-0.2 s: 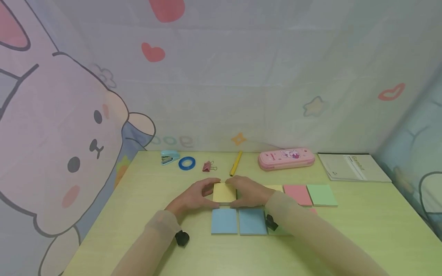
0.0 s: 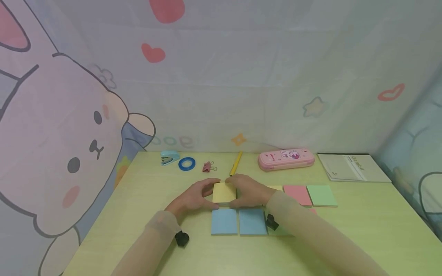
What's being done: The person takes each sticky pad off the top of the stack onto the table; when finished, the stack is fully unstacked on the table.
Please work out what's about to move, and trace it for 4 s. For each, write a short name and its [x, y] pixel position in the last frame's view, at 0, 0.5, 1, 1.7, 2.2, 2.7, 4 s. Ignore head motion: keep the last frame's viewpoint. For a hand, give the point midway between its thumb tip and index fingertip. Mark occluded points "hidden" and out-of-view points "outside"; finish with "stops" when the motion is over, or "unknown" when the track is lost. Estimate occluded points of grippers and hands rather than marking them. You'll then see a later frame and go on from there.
yellow sticky note pad: [224, 192] [249, 187] [307, 201] [336, 219] [339, 221] [337, 221] [334, 221]
right hand: [226, 189] [251, 185] [303, 199] [331, 218] [334, 219] [333, 217] [332, 216]

